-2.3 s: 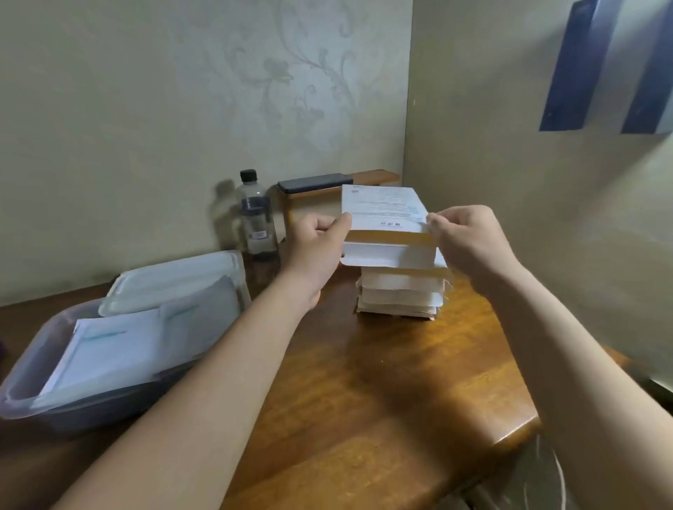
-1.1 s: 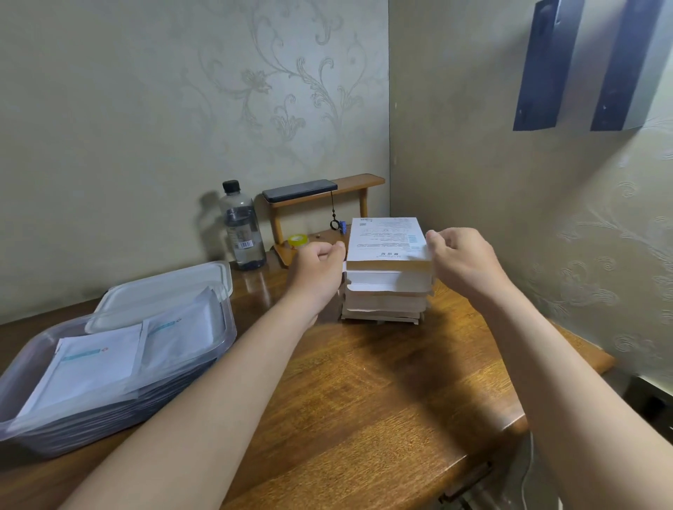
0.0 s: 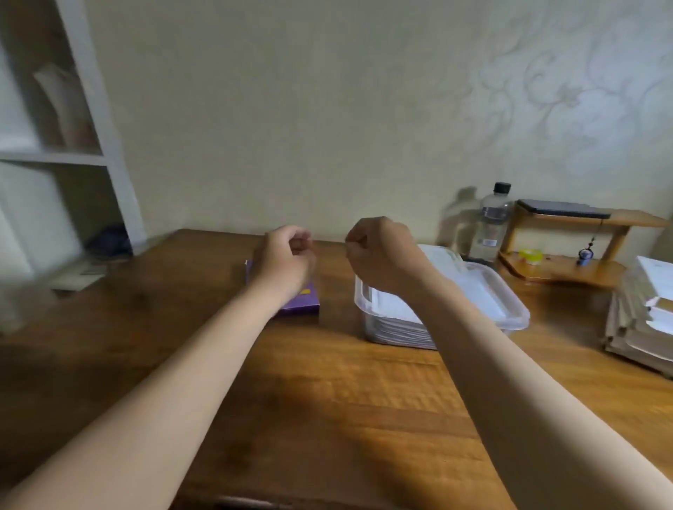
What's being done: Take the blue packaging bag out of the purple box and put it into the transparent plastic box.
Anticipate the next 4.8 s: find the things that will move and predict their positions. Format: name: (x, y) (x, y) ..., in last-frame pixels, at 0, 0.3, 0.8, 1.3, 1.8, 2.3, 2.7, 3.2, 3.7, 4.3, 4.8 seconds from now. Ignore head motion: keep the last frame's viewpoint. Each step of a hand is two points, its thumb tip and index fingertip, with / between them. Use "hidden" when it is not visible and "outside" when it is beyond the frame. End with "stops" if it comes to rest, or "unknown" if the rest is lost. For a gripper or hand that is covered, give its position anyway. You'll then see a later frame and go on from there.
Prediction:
purple box with yellow stripes: (294, 294) (294, 294) (274, 286) (282, 275) (348, 224) (379, 229) (378, 230) (384, 234) (385, 235) (370, 235) (364, 237)
left hand: (306, 254)/(315, 239) (255, 272)/(255, 262) (247, 287)/(249, 290) (272, 271)/(271, 267) (348, 241)/(350, 230) (380, 246)/(373, 235) (379, 247)/(373, 234) (381, 249)/(378, 236) (382, 251)/(372, 237) (368, 243)/(370, 238) (362, 243)/(367, 238)
right hand: (360, 245)/(349, 250) (294, 282)/(290, 275) (291, 303)/(293, 299) (307, 272)/(301, 260) (379, 254)/(364, 241) (406, 267)/(395, 257) (404, 267)/(391, 245) (404, 263)/(395, 255) (408, 263)/(401, 265) stops

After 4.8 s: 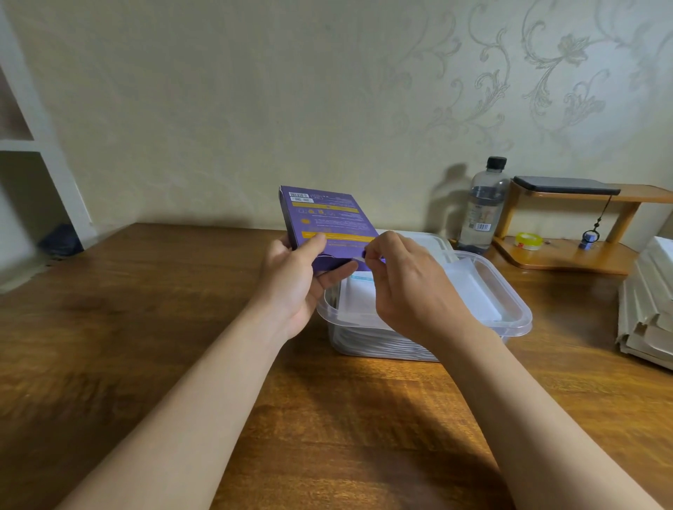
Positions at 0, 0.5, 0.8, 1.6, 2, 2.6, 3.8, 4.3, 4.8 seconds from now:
purple box with yellow stripes: (329, 225) (326, 226) (329, 227) (343, 222) (329, 216) (323, 228) (328, 220) (331, 225) (340, 229)
left hand: (323, 233)/(330, 227) (320, 233)/(328, 229) (319, 234)/(328, 227) (337, 235)/(343, 222) (335, 233)/(338, 219) (318, 223)/(330, 227) (314, 223)/(328, 232) (335, 232)/(329, 245) (340, 236)/(335, 250)
right hand: (377, 261)/(372, 258) (371, 263)/(370, 262) (398, 243)/(398, 239) (410, 218)/(404, 218) (359, 244)/(385, 217) (367, 250)/(406, 187) (378, 282)/(359, 237) (407, 244)/(397, 213) (410, 241)/(413, 210)

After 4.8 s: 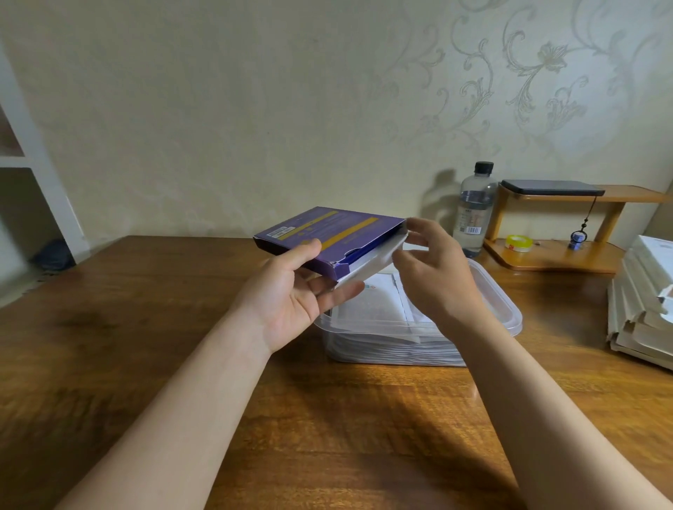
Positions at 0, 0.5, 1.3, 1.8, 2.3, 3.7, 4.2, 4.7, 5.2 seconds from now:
purple box with yellow stripes: (330, 237) (315, 235) (293, 230) (278, 227) (281, 228) (261, 237) (267, 238) (259, 245) (265, 242)
blue-edged sachet: hidden hidden hidden hidden hidden (330, 234) (333, 232) (394, 213) (405, 280)
left hand: (331, 244)/(326, 258) (319, 242)/(321, 249) (313, 238)/(318, 239) (301, 237)/(308, 235) (309, 245)/(309, 235) (301, 250)/(285, 246) (303, 248)/(288, 246) (303, 248)/(282, 248) (310, 249)/(289, 249)
right hand: (400, 246)/(402, 216) (391, 245)/(390, 224) (325, 255)/(331, 259) (346, 231)/(332, 233) (335, 237)/(337, 236) (375, 229)/(369, 242) (337, 235)/(317, 224) (437, 188)/(444, 204) (426, 259)/(445, 263)

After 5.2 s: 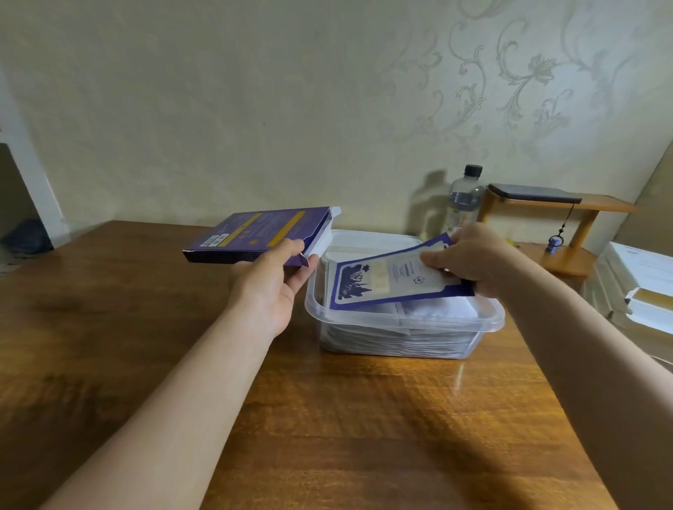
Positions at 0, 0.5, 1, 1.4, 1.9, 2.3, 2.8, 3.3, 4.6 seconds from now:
blue-edged sachet: (397, 276) (390, 291) (390, 291) (392, 291) (393, 291) (394, 291) (384, 292) stops
left hand: (308, 242)/(285, 241) (310, 244)/(288, 241) (310, 246)/(290, 244) (311, 246)/(290, 243) (312, 247)/(292, 243) (313, 247)/(294, 244) (308, 241)/(296, 237) (308, 243)/(304, 240) (300, 246)/(284, 241)
right hand: (418, 256)/(435, 260) (371, 271)/(379, 259) (354, 294)/(350, 268) (355, 292)/(352, 268) (378, 295)/(365, 273) (378, 300)/(366, 274) (346, 236)/(340, 242) (316, 227)/(318, 231) (357, 223)/(353, 221)

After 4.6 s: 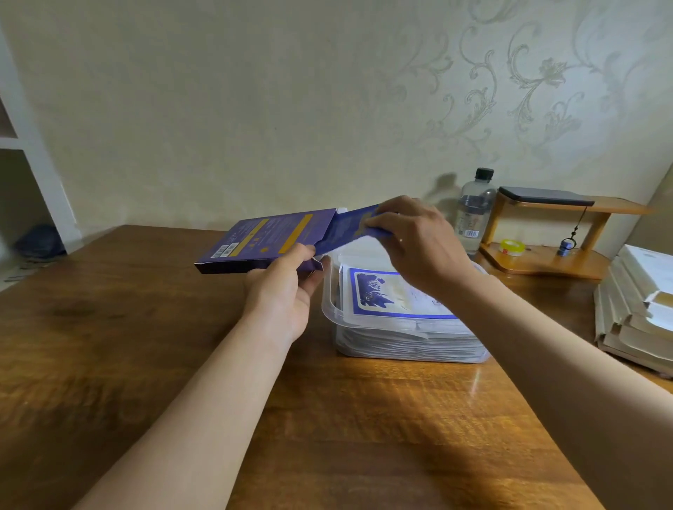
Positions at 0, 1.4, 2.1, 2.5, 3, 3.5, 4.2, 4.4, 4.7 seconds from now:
purple box with yellow stripes: (270, 239) (276, 240) (280, 240) (282, 239) (283, 238) (284, 237) stops
blue-edged sachet: (349, 228) (404, 294) stops
right hand: (373, 227)/(369, 224) (372, 282)/(371, 264) (371, 286)/(376, 277) (377, 280)/(372, 264) (376, 295)/(364, 272) (409, 296)/(399, 268) (407, 301)/(397, 273) (408, 298)/(400, 272) (385, 290)/(379, 262)

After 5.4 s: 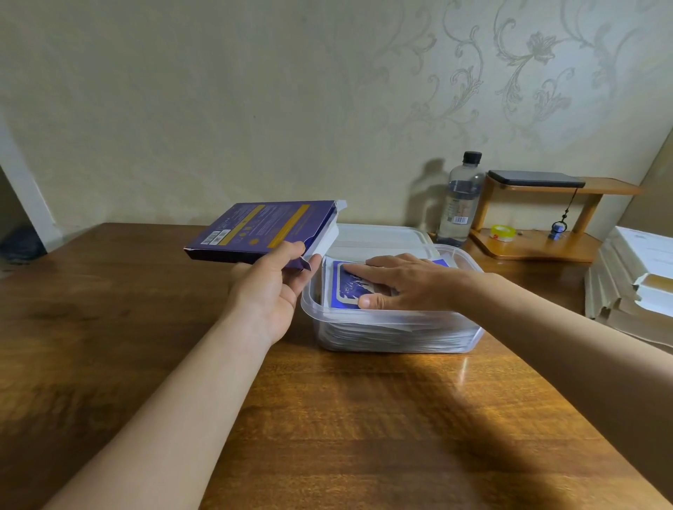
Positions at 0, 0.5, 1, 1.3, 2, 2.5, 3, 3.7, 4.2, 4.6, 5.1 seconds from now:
purple box with yellow stripes: (266, 230) (264, 228) (261, 219) (261, 220) (237, 227) (242, 228) (247, 232) (250, 233) (253, 229) stops
blue-edged sachet: (391, 286) (378, 286) (378, 286) (378, 286) (378, 286) (378, 286) (378, 286) (378, 286) hidden hidden hidden
blue-edged sachet: hidden hidden hidden hidden (320, 229) (322, 237) (338, 226) (399, 265) (397, 285) (391, 285) (390, 284)
left hand: (304, 245)/(286, 238) (302, 240)/(287, 236) (301, 245)/(296, 236) (302, 243)/(290, 230) (286, 238)/(260, 233) (288, 237)/(268, 230) (297, 244)/(276, 239) (300, 246)/(280, 240) stops
right hand: (357, 297)/(341, 263) (359, 231)/(356, 235) (312, 228)/(313, 239) (308, 234)/(314, 233) (368, 206)/(352, 191) (345, 262)/(306, 216) (364, 236)/(355, 229) (433, 247)/(429, 243) (384, 257)/(387, 234) (355, 283)/(352, 260) (353, 281)/(350, 261)

